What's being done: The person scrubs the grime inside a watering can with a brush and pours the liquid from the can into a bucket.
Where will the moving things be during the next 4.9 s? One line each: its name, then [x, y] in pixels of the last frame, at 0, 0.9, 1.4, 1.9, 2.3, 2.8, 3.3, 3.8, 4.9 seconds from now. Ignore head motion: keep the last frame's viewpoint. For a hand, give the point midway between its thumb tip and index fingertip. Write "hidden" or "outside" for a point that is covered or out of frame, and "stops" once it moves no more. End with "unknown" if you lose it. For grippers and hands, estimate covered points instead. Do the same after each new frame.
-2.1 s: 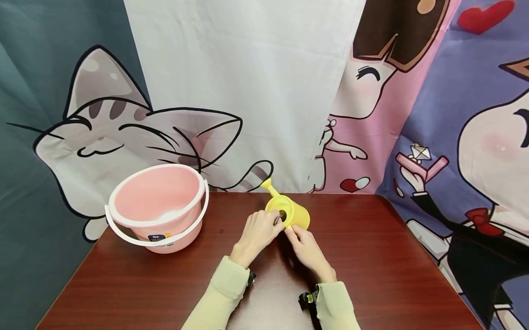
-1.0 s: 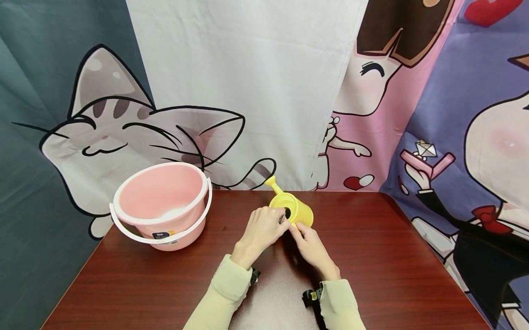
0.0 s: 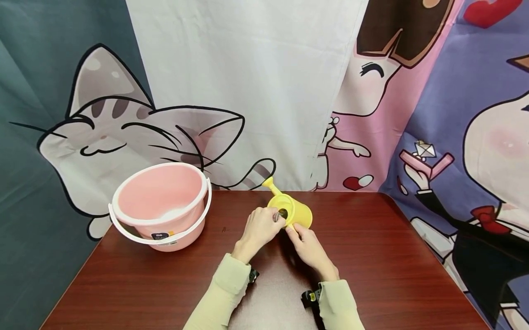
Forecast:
left hand: [275, 223] [276, 221] [277, 223] [277, 224] [276, 224] [276, 223] [277, 223] [270, 213] [283, 216]

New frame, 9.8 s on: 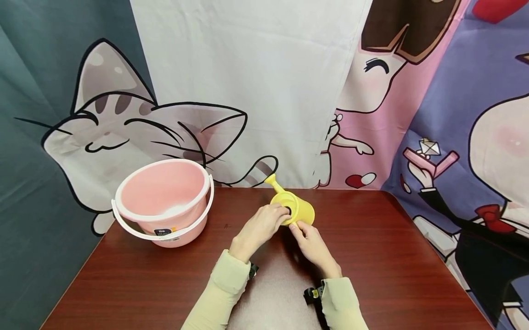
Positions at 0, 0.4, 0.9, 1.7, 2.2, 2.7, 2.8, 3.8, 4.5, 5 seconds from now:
left hand: [288, 219] [287, 217] [284, 215] [287, 218] [286, 216] [286, 214] [285, 213] [287, 214] [284, 211] [284, 208]

